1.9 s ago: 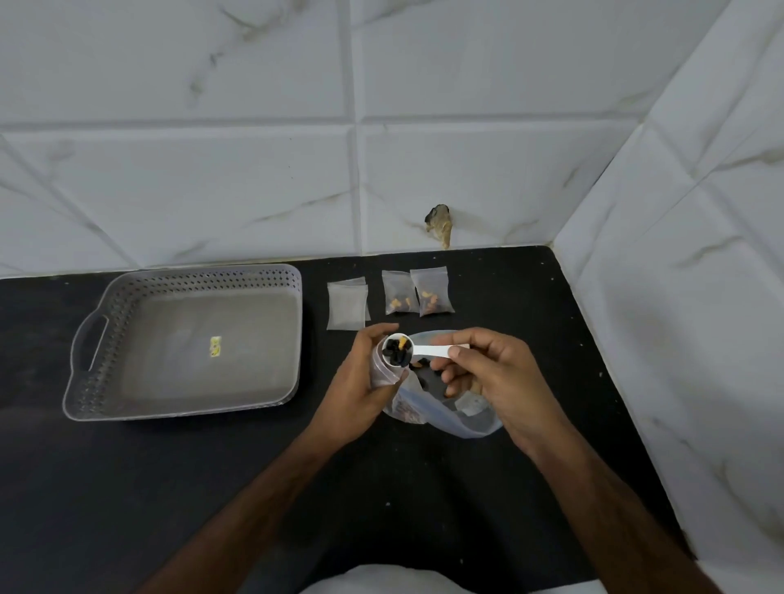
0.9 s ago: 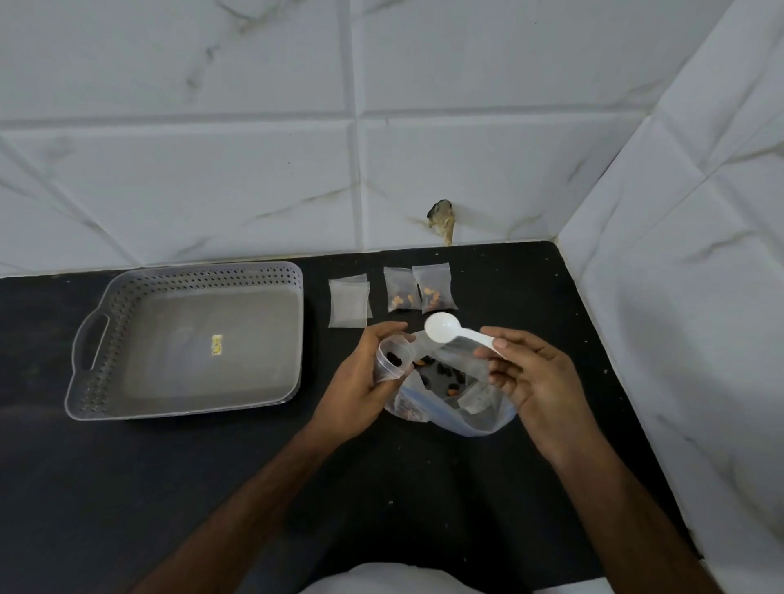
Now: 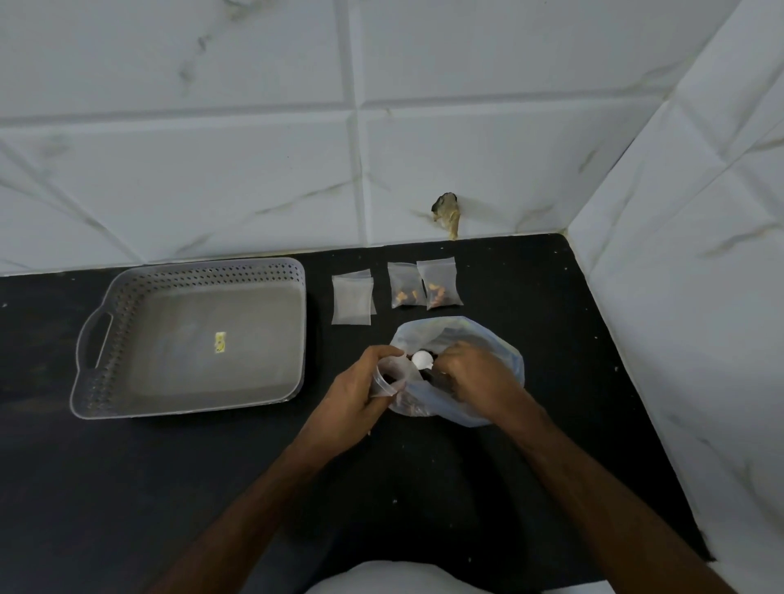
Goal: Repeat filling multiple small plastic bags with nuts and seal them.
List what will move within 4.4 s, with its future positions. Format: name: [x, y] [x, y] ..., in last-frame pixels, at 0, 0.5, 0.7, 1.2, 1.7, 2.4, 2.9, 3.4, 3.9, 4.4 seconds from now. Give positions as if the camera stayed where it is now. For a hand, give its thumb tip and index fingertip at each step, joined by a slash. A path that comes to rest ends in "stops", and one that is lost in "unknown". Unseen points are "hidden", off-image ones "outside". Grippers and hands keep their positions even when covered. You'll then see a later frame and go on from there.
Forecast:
white plastic measuring spoon: [426, 363] [412, 364] [422, 362] [425, 367] [414, 384] [429, 357] [432, 372] [427, 389] [461, 377] [447, 352]
small clear zip bag: [390, 378] [384, 380] [378, 382] [385, 380] [384, 383] [378, 398] [379, 413] [382, 413] [371, 383] [401, 368]
large bluish plastic bag of nuts: [453, 372] [453, 372] [453, 372] [453, 372] [452, 393] [457, 383] [456, 385] [455, 400] [452, 407] [452, 407]
left hand: [397, 382]/[399, 351] [394, 383]/[396, 352] [387, 387]/[388, 354] [396, 384]/[398, 354] [395, 386]/[397, 358] [388, 400]/[392, 369] [392, 394]/[392, 382] [395, 395]/[395, 379] [390, 380]/[379, 346] [420, 377]/[410, 327]
right hand: [450, 368]/[440, 364] [416, 376]/[419, 380] [437, 358]/[424, 353] [440, 359]/[432, 359] [436, 382]/[428, 375] [446, 376]/[437, 368] [443, 375]/[432, 373] [441, 388]/[432, 384] [488, 386]/[476, 375] [481, 358]/[465, 347]

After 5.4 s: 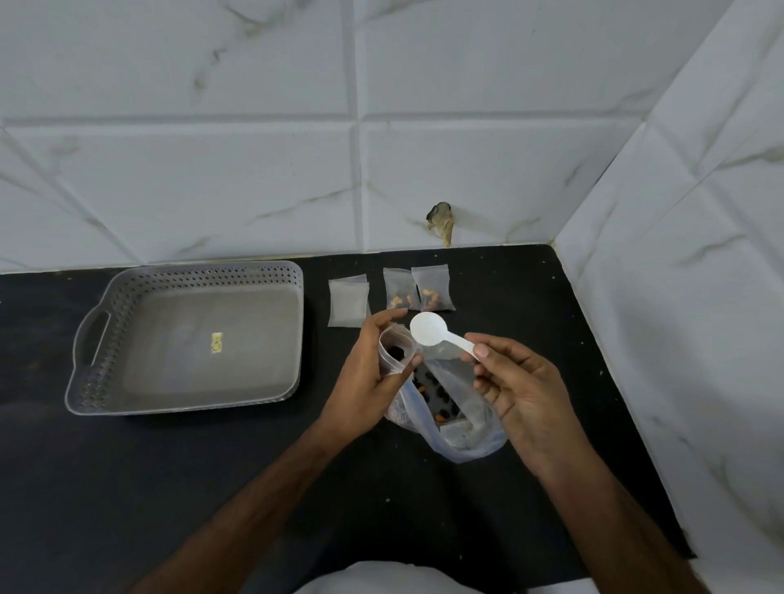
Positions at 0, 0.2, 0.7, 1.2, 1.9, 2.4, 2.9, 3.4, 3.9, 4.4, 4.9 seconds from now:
white plastic measuring spoon: [446, 336] [464, 362] [456, 408] stops
small clear zip bag: [394, 355] [385, 358] [382, 374] [358, 377] [375, 343] [369, 347] [370, 337] [375, 334] [373, 333] [367, 320] [374, 323]
left hand: [416, 358]/[401, 313] [409, 359]/[395, 318] [401, 362]/[395, 305] [379, 345]/[396, 297] [362, 326]/[363, 319] [388, 347]/[385, 330] [364, 322]/[369, 319] [359, 314]/[371, 309] [372, 312]/[373, 307] [356, 305]/[358, 300] [376, 308]/[375, 302]
right hand: [478, 356]/[472, 340] [490, 378]/[484, 368] [490, 372]/[486, 373] [383, 348]/[376, 329] [386, 319]/[388, 314] [384, 325]/[385, 316] [389, 321]/[388, 317] [392, 313]/[392, 309] [384, 314]/[388, 312] [396, 307]/[399, 300] [389, 309]/[391, 301]

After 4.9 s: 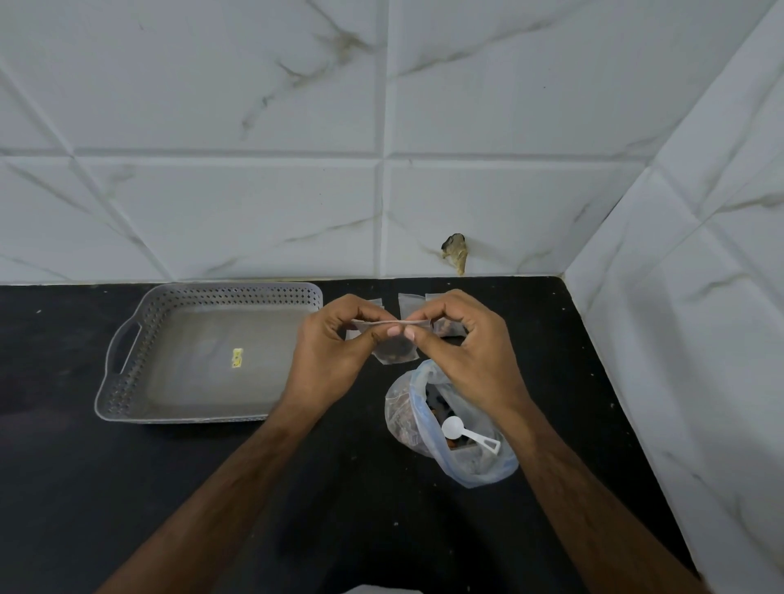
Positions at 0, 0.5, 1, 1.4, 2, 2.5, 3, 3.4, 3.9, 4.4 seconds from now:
small clear zip bag: [394, 342] [406, 346] [401, 349] [393, 344] [421, 332] [452, 329] [418, 326] stops
small clear zip bag: [374, 305] [374, 305] [374, 305] [374, 305] [374, 305] [374, 305] [394, 274] [382, 274] [374, 275] [385, 221]
left hand: [396, 327]/[396, 322] [387, 332]/[378, 327] [397, 327]/[395, 323] [391, 329]/[372, 325] [417, 312]/[405, 310] [388, 320]/[392, 316] [375, 348]/[357, 308] [365, 343]/[344, 307] [367, 343]/[345, 314] [379, 342]/[376, 324]
right hand: [409, 329]/[410, 322] [416, 327]/[421, 323] [410, 330]/[414, 326] [415, 328]/[420, 323] [430, 317]/[422, 310] [458, 318]/[454, 318] [429, 316]/[422, 308] [432, 308]/[423, 300] [420, 318]/[408, 314] [415, 306]/[412, 297]

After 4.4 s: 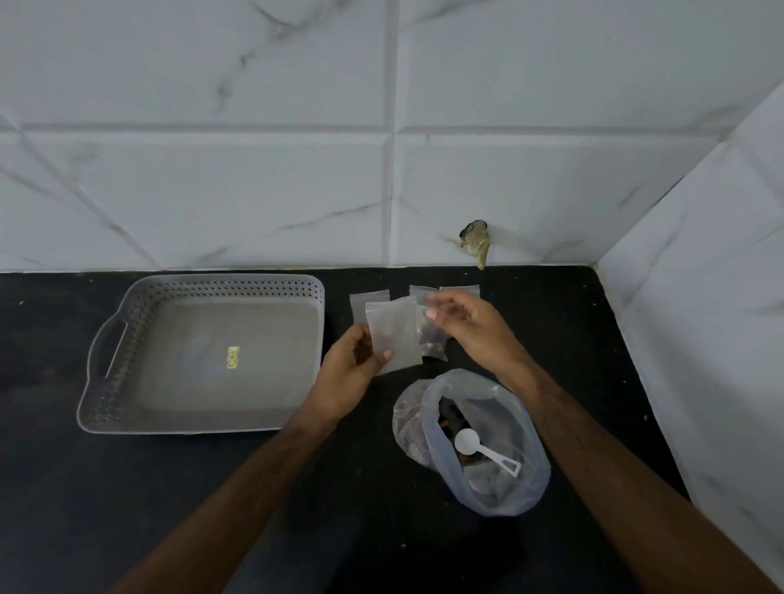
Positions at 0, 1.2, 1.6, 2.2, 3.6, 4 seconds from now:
small clear zip bag: [394, 333] [406, 459] [421, 459] [408, 430] [410, 427] [409, 438]
left hand: [386, 353]/[384, 330] [410, 422]/[405, 429] [407, 431]/[398, 448] [417, 448]/[397, 368] [412, 430]/[398, 366] [429, 439]/[409, 390]
right hand: [429, 313]/[425, 301] [421, 441]/[420, 436] [451, 417]/[457, 420] [427, 421]/[430, 414] [393, 450]/[400, 407] [413, 426]/[405, 405]

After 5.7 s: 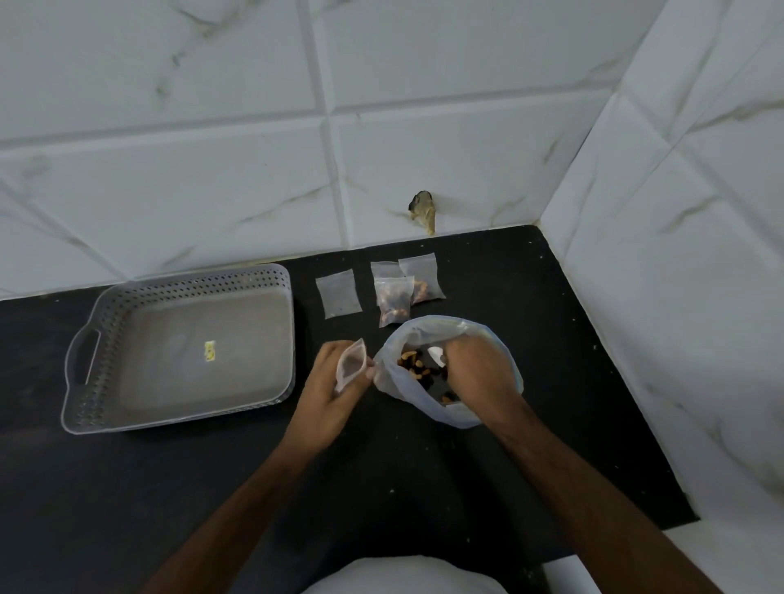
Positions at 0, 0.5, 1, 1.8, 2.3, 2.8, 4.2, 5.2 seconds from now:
white plastic measuring spoon: [439, 356] [438, 364] [441, 367] [434, 363] [430, 360] [460, 352] [413, 336] [415, 337]
small clear zip bag: [352, 366] [372, 373] [373, 378] [375, 379] [366, 365] [377, 354] [385, 352] [387, 350]
left hand: [374, 373]/[375, 357] [391, 382]/[387, 363] [390, 380]/[391, 360] [391, 376]/[402, 365] [387, 370]/[384, 358] [396, 363]/[388, 344] [405, 353]/[398, 341] [412, 350]/[409, 328]
right hand: [453, 359]/[449, 357] [448, 373]/[452, 360] [447, 367]/[447, 368] [437, 377]/[429, 383] [444, 368]/[435, 367] [482, 363]/[469, 359] [442, 340]/[428, 328] [442, 346]/[432, 333]

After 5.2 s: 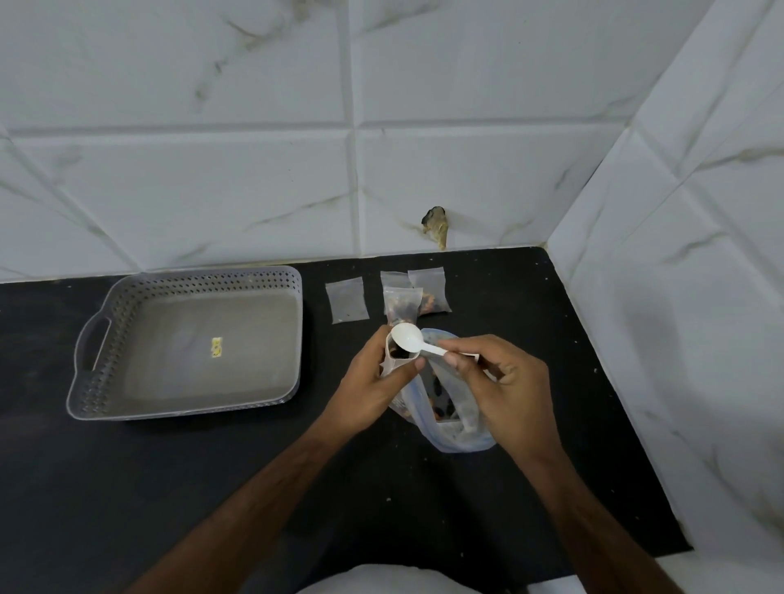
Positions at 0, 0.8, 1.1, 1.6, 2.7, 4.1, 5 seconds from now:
white plastic measuring spoon: [426, 347] [445, 379] [421, 349] [433, 352] [412, 384] [409, 354] [418, 342]
small clear zip bag: [397, 358] [409, 387] [397, 383] [383, 367] [383, 381] [381, 366] [381, 360]
large bluish plastic bag of nuts: [446, 396] [446, 396] [437, 380] [437, 377] [443, 395] [437, 403] [437, 403]
left hand: [422, 359]/[420, 337] [419, 399]/[428, 364] [404, 394]/[404, 373] [394, 376]/[390, 363] [392, 389]/[390, 375] [410, 371]/[401, 361] [410, 362]/[399, 345]
right hand: [453, 357]/[444, 343] [456, 381]/[444, 372] [435, 365]/[427, 353] [447, 370]/[449, 353] [425, 382]/[419, 390] [435, 352]/[426, 355] [451, 351]/[436, 342]

